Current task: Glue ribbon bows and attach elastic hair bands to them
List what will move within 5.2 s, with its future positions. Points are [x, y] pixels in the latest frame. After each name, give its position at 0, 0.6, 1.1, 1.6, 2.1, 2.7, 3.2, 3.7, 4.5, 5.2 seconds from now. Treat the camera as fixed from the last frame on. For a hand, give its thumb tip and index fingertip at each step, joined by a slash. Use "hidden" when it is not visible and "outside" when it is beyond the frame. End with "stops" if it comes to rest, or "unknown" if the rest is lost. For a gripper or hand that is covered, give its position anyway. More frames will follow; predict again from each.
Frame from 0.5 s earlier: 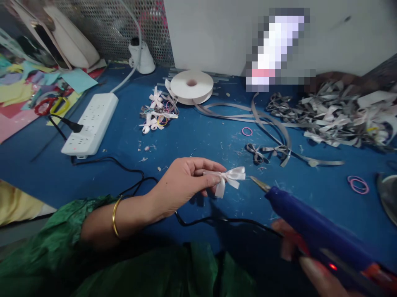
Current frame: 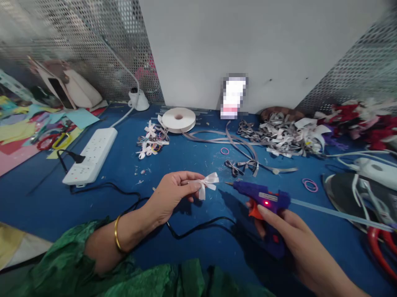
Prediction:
white ribbon bow: [205, 183] [195, 165] [233, 172] [227, 183] [230, 184] [239, 199] [240, 199] [242, 205] [244, 207] [245, 210]
blue hot glue gun: [267, 202] [247, 201] [240, 196] stops
pink elastic hair band: [225, 151] [225, 151] hidden hidden hidden [278, 191] [269, 209] [259, 218] [250, 219] [249, 221]
left hand: [205, 184]/[205, 179] [194, 169]/[192, 161] [232, 177]/[228, 166] [229, 184]/[226, 178] [228, 187]/[229, 179] [240, 201]/[239, 194] [241, 201]/[240, 194] [245, 208]/[245, 200] [246, 211]/[248, 201] [252, 216]/[250, 206]
right hand: [257, 203]/[259, 225] [246, 204]/[241, 206] [271, 194]/[273, 204] [222, 145]/[224, 140] [242, 143]/[241, 141] [283, 192]/[277, 185] [278, 206]/[271, 202] [260, 211]/[261, 212] [255, 215]/[255, 218] [255, 217]/[253, 218]

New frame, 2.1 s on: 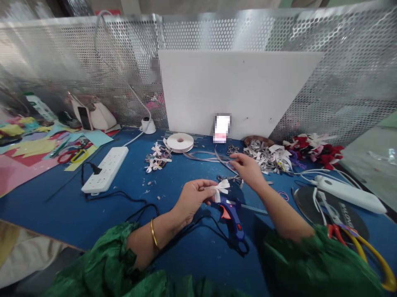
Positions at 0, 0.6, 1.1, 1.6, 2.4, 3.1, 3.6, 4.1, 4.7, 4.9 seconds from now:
white ribbon bow: [220, 189] [226, 200] [227, 200] [228, 204] [229, 205] [230, 207] [230, 208] [230, 210] stops
pink elastic hair band: hidden [252, 193] [245, 204] [239, 211] [233, 213] stops
left hand: [218, 190]/[219, 186] [226, 201]/[227, 198] [227, 200]/[227, 198] [230, 205]/[231, 200] [231, 207]/[232, 201] [234, 210]/[233, 205] [231, 208]/[233, 206] [231, 210]/[233, 209] stops
right hand: [229, 161]/[229, 160] [255, 194]/[252, 190] [251, 202]/[247, 200] [239, 206]/[240, 207] [237, 211]/[236, 212] [237, 212]/[235, 212] [236, 211]/[236, 213] [237, 211]/[238, 216] [236, 208]/[236, 202] [238, 209]/[238, 203]

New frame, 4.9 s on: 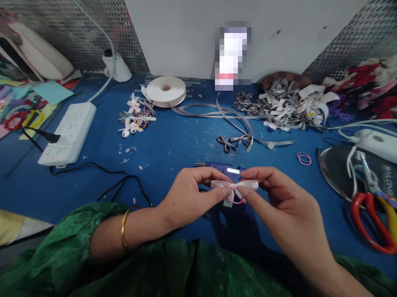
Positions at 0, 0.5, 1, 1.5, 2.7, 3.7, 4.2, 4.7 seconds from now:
small translucent glue lump: [270, 145] [270, 145] [270, 145] hidden hidden [235, 187] [241, 187] [236, 188]
left hand: [233, 190]/[232, 186] [231, 190]/[232, 194] [233, 192]/[233, 198] [231, 184]/[231, 189] [229, 184]/[229, 185] [228, 185]/[229, 191] stops
right hand: [242, 187]/[243, 178] [238, 188]/[240, 180] [238, 188]/[238, 182] [275, 152]/[268, 148] [281, 150]/[277, 147] [241, 192]/[240, 193] [244, 191]/[247, 188] [242, 192]/[242, 193]

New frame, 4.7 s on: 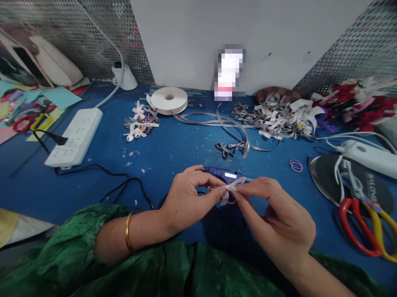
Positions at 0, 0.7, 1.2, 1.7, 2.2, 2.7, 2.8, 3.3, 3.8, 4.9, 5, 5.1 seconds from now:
small translucent glue lump: [233, 189] [234, 189] [234, 189] [242, 188] [240, 188] [251, 185] [245, 186] [231, 188] [233, 189] stops
right hand: [238, 194]/[238, 194] [239, 192]/[240, 193] [239, 193]/[239, 191] [245, 192]/[249, 190] [244, 191]/[246, 190] [254, 187]/[254, 183] [250, 191]/[250, 185] [235, 194]/[236, 194] [238, 193]/[239, 192] [236, 193]/[237, 193] [237, 193]/[239, 192] [239, 193]/[243, 193]

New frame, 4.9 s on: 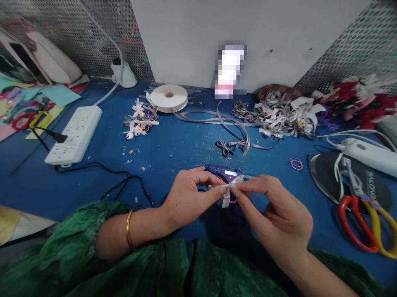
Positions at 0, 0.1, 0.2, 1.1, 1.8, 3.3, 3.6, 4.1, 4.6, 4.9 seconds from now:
white ribbon bow: [230, 186] [230, 186] [230, 186] [229, 185] [230, 182] [241, 144] [245, 149] [250, 155] [255, 153] [266, 154]
pink elastic hair band: [231, 196] [232, 196] [232, 195] [231, 194] [231, 191] [241, 153] [245, 157] [247, 161] hidden hidden
red and yellow scissors: [362, 202] [362, 202] [362, 202] [362, 202] [362, 202] [362, 202] [362, 202] [362, 202] [362, 202] [349, 201]
small translucent glue lump: [232, 186] [233, 187] [234, 186] [238, 185] [254, 178] [285, 159] [285, 154] hidden hidden hidden
left hand: [228, 187]/[228, 196] [228, 186]/[228, 196] [228, 186]/[228, 196] [228, 185]/[228, 192] [227, 183]/[229, 189] [237, 145]/[236, 150] [243, 151]/[240, 153] [251, 158]/[244, 159] [251, 156]/[245, 159] [258, 161]/[252, 163]
right hand: [236, 190]/[237, 190] [237, 190]/[239, 189] [239, 190]/[243, 190] [240, 190]/[243, 190] [256, 180]/[261, 178] [292, 160]/[291, 157] [291, 154]/[287, 155] [272, 163]/[268, 166] [354, 175]/[354, 179] [348, 212]/[351, 208]

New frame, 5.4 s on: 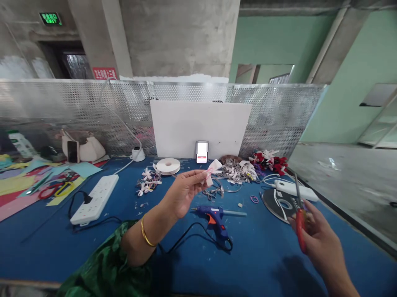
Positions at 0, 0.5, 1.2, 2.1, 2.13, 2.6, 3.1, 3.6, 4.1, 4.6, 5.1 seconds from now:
white ribbon bow: [212, 171] [197, 190] [201, 196] [200, 195] [200, 195] [199, 192] stops
red and yellow scissors: [301, 213] [230, 195] [224, 200] [226, 201] [227, 200] [226, 200] [225, 201] stops
left hand: [209, 174]/[208, 175] [193, 194]/[195, 195] [198, 201]/[199, 200] [197, 201]/[198, 200] stops
right hand: [289, 219]/[300, 199] [225, 205]/[226, 188] [224, 214]/[223, 194] [225, 211]/[223, 197] [226, 210]/[224, 196] [225, 214]/[224, 194] [224, 212]/[223, 194] [224, 209]/[223, 194] [227, 207]/[224, 189] [226, 208]/[223, 194] [226, 210]/[223, 195]

